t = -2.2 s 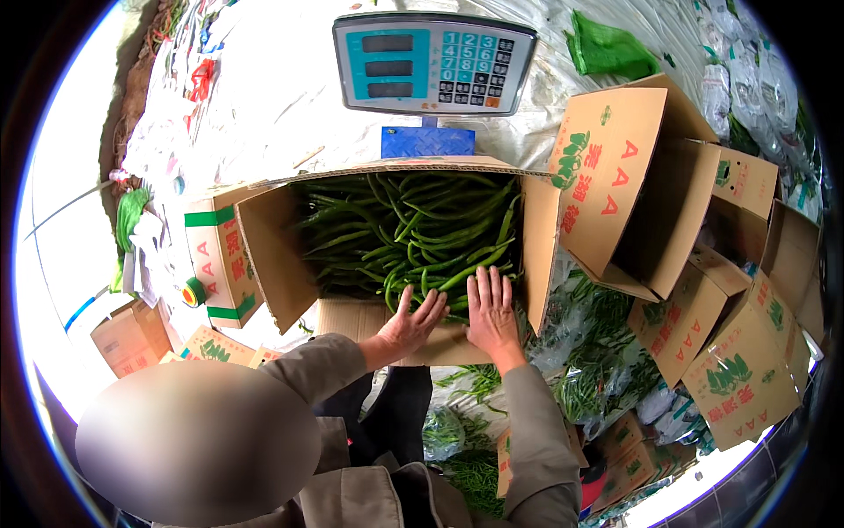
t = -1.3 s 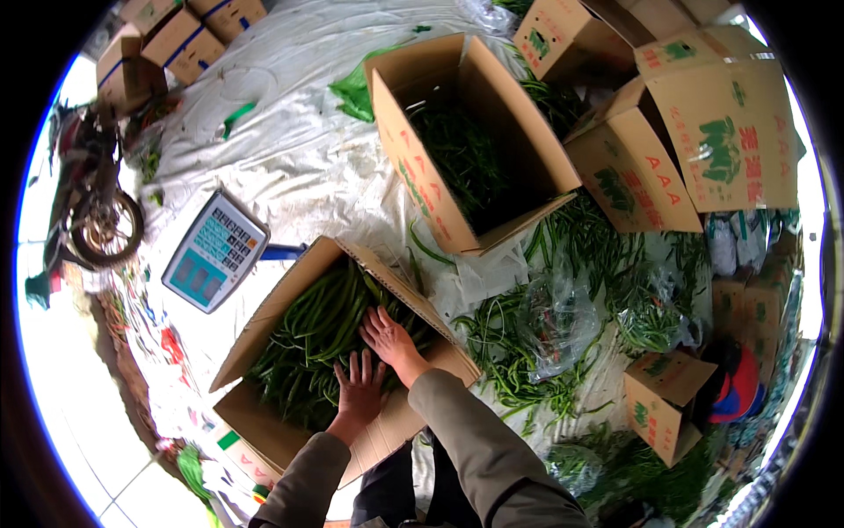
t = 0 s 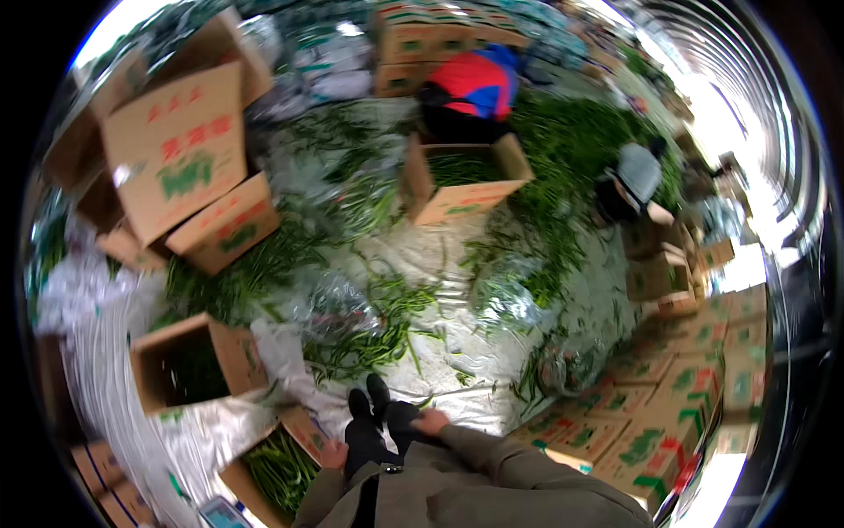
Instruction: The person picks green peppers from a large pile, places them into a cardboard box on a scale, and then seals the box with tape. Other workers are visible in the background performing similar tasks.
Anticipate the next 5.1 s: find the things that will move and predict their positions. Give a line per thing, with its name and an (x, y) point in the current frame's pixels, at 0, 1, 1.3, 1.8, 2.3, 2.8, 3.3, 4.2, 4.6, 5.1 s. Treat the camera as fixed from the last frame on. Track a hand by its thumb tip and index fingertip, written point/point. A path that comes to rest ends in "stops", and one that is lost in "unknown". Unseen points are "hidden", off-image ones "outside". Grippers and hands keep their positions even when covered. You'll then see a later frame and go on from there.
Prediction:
left hand: (343, 445)/(343, 446) (438, 355)/(430, 354) (444, 314)/(438, 313) (526, 267)/(523, 268) (577, 300)/(574, 300) (584, 272)/(577, 272) (602, 251)/(603, 253) (600, 280)/(593, 285) (599, 218)/(593, 222) (599, 181)/(596, 186)
right hand: (410, 423)/(417, 417) (483, 431)/(486, 434) (543, 391)/(543, 395) (576, 377)/(574, 382) (644, 337)/(641, 341) (631, 320)/(629, 325) (651, 286)/(647, 290) (626, 219)/(624, 221) (611, 188)/(610, 191) (583, 133)/(583, 121)

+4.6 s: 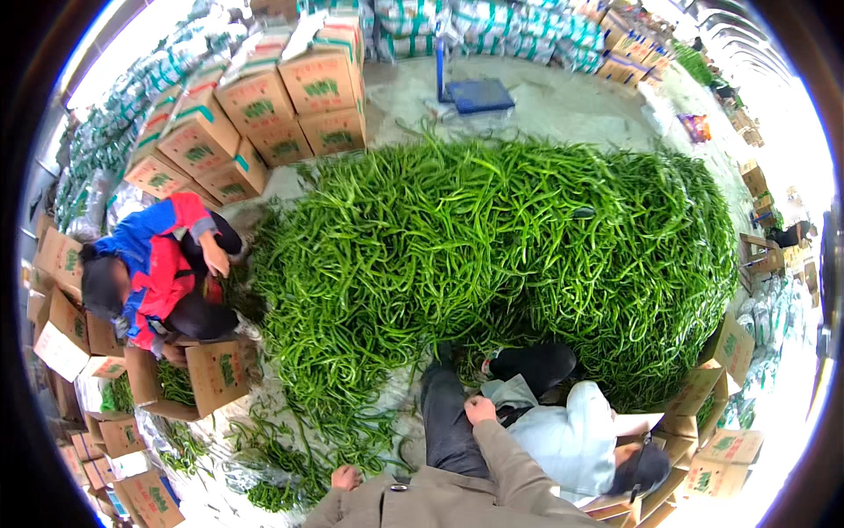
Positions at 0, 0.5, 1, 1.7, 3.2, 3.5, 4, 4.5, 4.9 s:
bunch of green peppers: hidden hidden (463, 209) (478, 206) (333, 369) (328, 371) (310, 372) (316, 338) (372, 327)
left hand: (361, 470)/(360, 466) (375, 418)/(374, 420) (394, 450)/(394, 452) (385, 384)/(385, 379) (258, 371)/(257, 316) (242, 370)/(250, 320) (274, 335)/(285, 319) (280, 309)/(302, 309) (368, 301)/(365, 307)
right hand: (466, 402)/(467, 402) (461, 245)/(467, 212) (462, 227)/(456, 216) (486, 213)/(491, 209) (439, 345)/(416, 340) (444, 341)/(424, 329) (492, 303)/(481, 305) (353, 363)/(353, 351) (401, 342)/(407, 328)

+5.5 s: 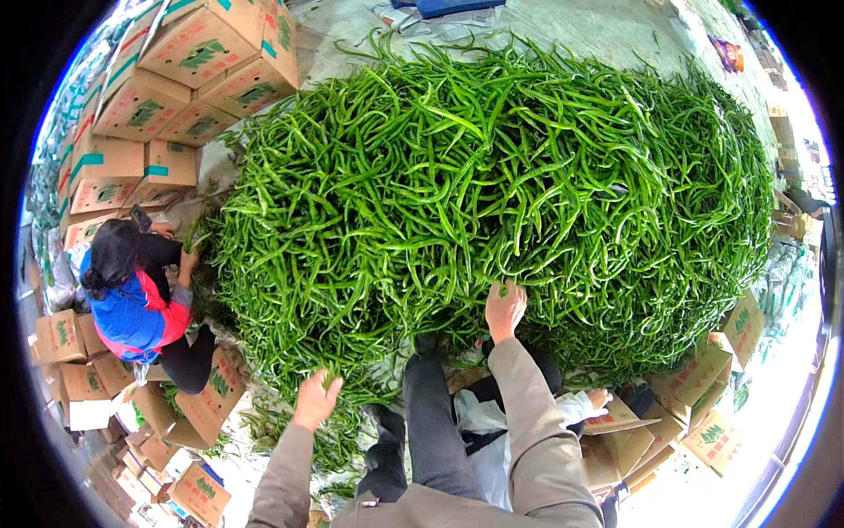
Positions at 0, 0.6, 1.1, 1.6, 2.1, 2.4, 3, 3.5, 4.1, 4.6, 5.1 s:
bunch of green peppers: (326, 383) (347, 455) (321, 466) (300, 508) outside outside (236, 497) (286, 513) (279, 510) (250, 511) (239, 464)
handful of green peppers: hidden (501, 261) (482, 327) outside outside (310, 523) (368, 482) (329, 491) (273, 514) (299, 501) hidden
left hand: (341, 381)/(332, 378) (355, 454)/(343, 448) (323, 448)/(315, 449) (277, 492)/(281, 485) outside outside (217, 479)/(222, 488) (249, 490)/(241, 474) (237, 501)/(200, 458) (202, 512)/(201, 492) (189, 458)/(182, 443)
right hand: (496, 282)/(507, 282) (490, 270)/(498, 272) (477, 337)/(479, 330) outside outside (308, 521)/(293, 510) (400, 478)/(404, 462) (377, 488)/(384, 487) (309, 519)/(308, 526) (281, 498)/(286, 488) (374, 404)/(370, 410)

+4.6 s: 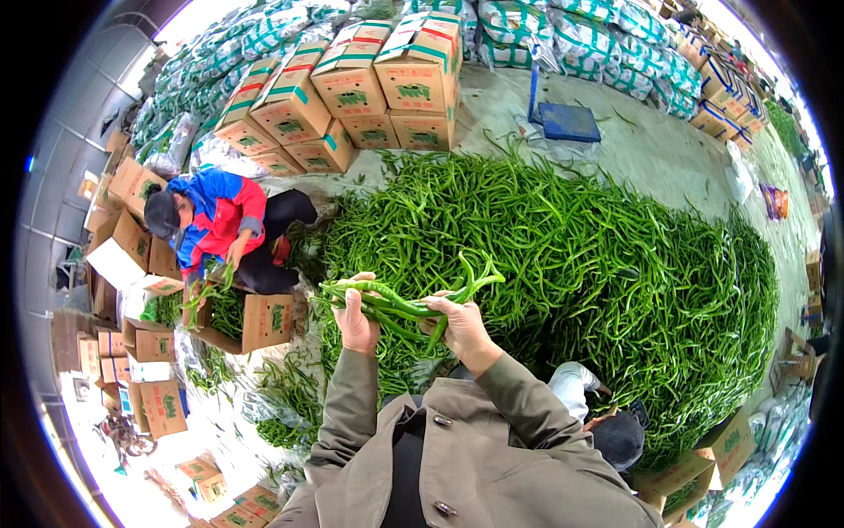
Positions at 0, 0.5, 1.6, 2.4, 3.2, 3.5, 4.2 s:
bunch of green peppers: (389, 306) (385, 291) (457, 278) (473, 292) (454, 314) (437, 341) (430, 367)
left hand: (350, 289)/(354, 283) (361, 265)/(355, 259) (464, 270)/(460, 268) (484, 275)/(478, 282) (461, 323)/(456, 315) (442, 351)/(437, 343) (438, 372)/(430, 366)
right hand: (430, 298)/(434, 296) (493, 286)/(485, 294) (460, 292)/(468, 281) (468, 315)/(478, 298) (522, 329)/(523, 336) (557, 331)/(560, 331) (583, 308)/(584, 320)

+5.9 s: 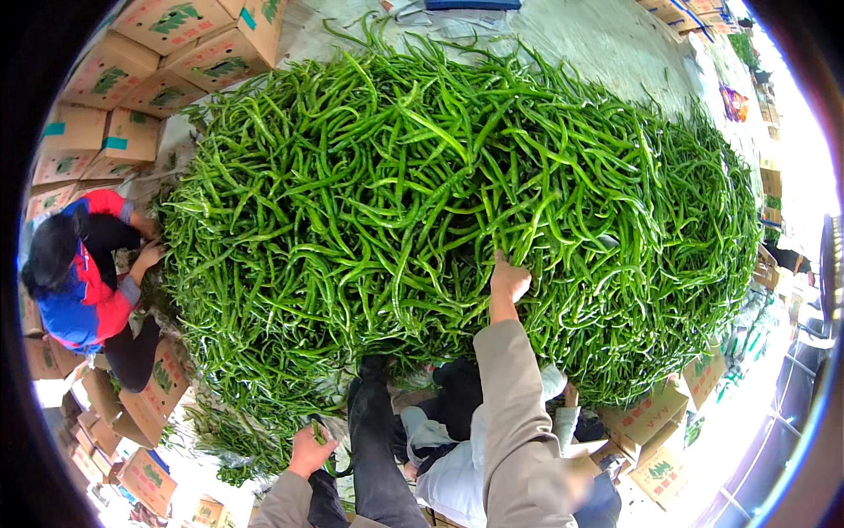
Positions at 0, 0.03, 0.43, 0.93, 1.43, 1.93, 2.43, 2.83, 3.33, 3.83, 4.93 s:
bunch of green peppers: (323, 438) (322, 437) (325, 448) (266, 507) outside outside outside outside outside outside outside
few long green peppers: (514, 257) (512, 255) (489, 348) (336, 476) outside outside outside outside outside outside hidden
left hand: (337, 442)/(323, 439) (336, 442)/(322, 440) (333, 445)/(323, 446) (302, 517)/(289, 521) outside outside outside outside outside outside outside
right hand: (497, 250)/(511, 269) (494, 252)/(507, 272) (472, 338)/(466, 342) (330, 463)/(341, 483) outside outside outside outside outside outside outside/(149, 527)

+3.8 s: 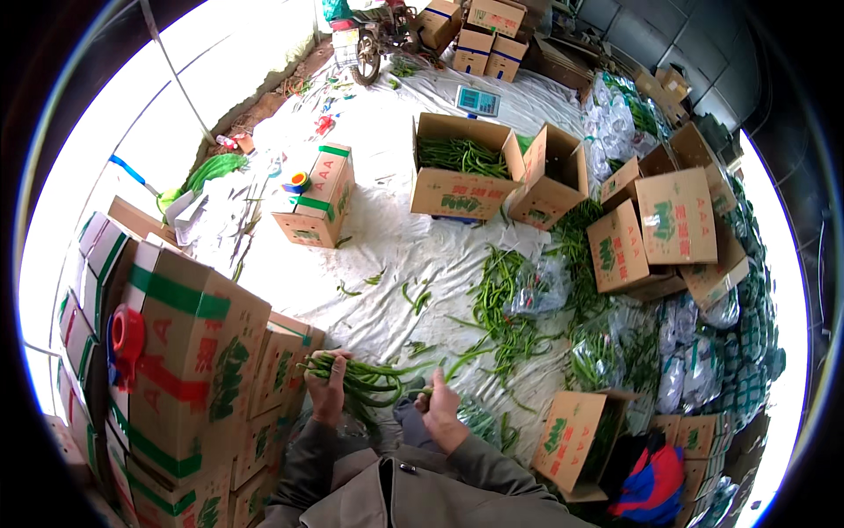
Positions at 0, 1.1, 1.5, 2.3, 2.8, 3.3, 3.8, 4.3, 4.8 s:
bunch of green peppers: (359, 378) (445, 156) (463, 154) (449, 178) (454, 172) stops
left hand: (343, 357)/(345, 359) (446, 141)/(447, 145) (453, 145)/(453, 146) (425, 179)/(424, 181) (440, 171)/(422, 175) (481, 184)/(481, 168) (469, 182)/(466, 180) (467, 189)/(464, 187) (469, 185)/(466, 179)
right hand: (442, 367)/(431, 382) (448, 166)/(479, 156) (480, 167)/(480, 147) (463, 180)/(464, 166) (478, 179)/(467, 168) (503, 188)/(500, 165) (499, 190)/(497, 173) (500, 191)/(499, 179) (493, 181)/(495, 171)

